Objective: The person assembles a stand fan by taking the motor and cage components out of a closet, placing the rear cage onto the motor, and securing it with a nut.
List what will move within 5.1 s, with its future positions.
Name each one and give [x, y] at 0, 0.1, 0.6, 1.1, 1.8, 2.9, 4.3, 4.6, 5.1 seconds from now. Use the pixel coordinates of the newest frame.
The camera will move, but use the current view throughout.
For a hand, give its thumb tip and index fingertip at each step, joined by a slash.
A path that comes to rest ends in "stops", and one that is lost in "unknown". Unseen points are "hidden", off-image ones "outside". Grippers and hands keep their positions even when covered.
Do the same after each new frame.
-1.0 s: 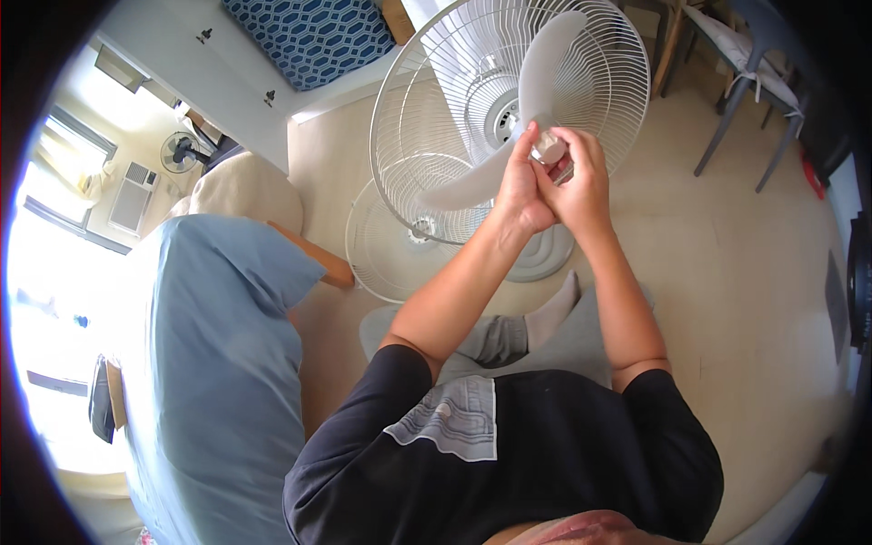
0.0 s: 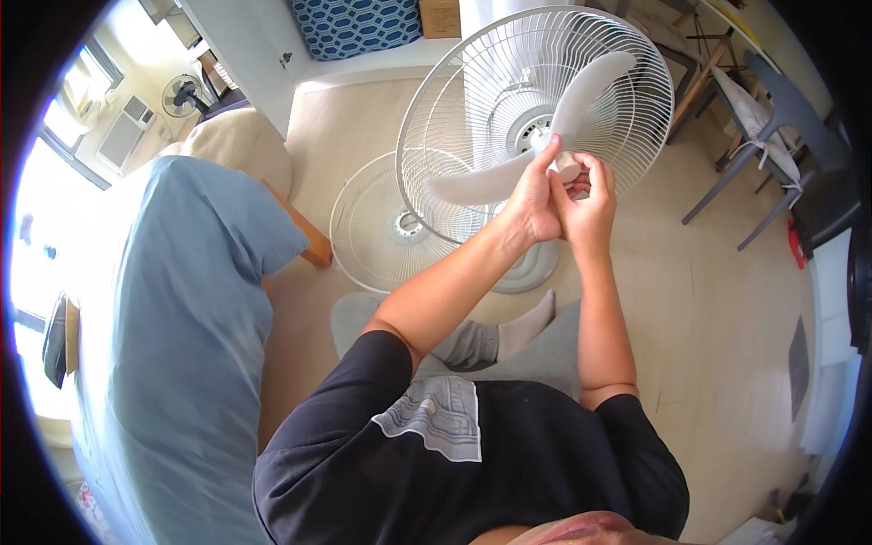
white front fan grille: [405, 222] [405, 222] [405, 222] [405, 222] [386, 218] [453, 196] [531, 144] stops
left hand: [556, 137]/[587, 169] [555, 137]/[583, 164] [562, 137]/[586, 166] [504, 242]/[524, 246] [329, 294]/[337, 293] [236, 157]/[276, 141] [412, 234]/[374, 208] [421, 231]/[382, 208] [428, 228]/[387, 203]
right hand: [556, 174]/[577, 155] [554, 175]/[574, 157] [556, 180]/[572, 158] [506, 263]/[514, 250] [394, 272]/[405, 272] [685, 219]/[674, 230] [672, 73]/[672, 99] [665, 77]/[665, 103] [670, 83]/[667, 106]

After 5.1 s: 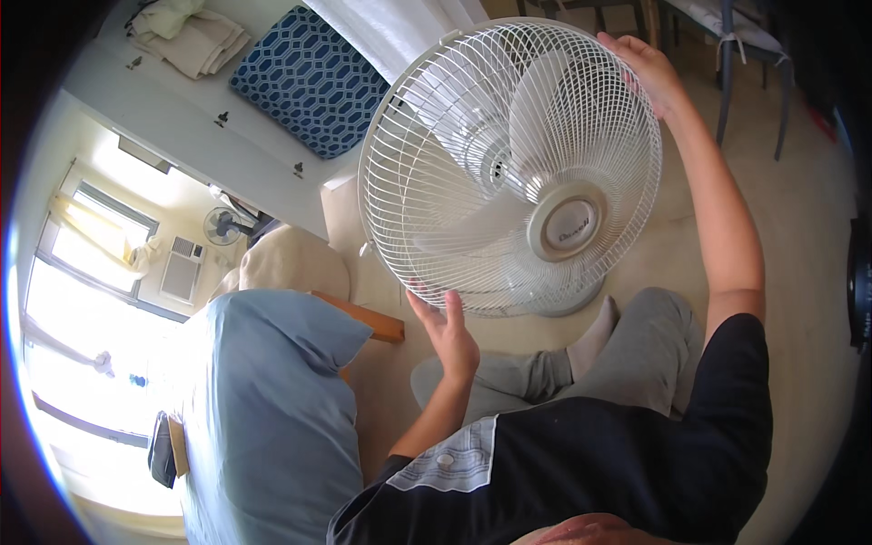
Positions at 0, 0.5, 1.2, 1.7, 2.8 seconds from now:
left hand: [450, 293]/[414, 280] [450, 294]/[414, 281] [458, 293]/[415, 281] [455, 293]/[413, 278] [471, 282]/[425, 272]
right hand: [602, 39]/[617, 62] [604, 41]/[622, 66] [606, 42]/[610, 56] [611, 41]/[607, 48] [664, 62]/[676, 64]

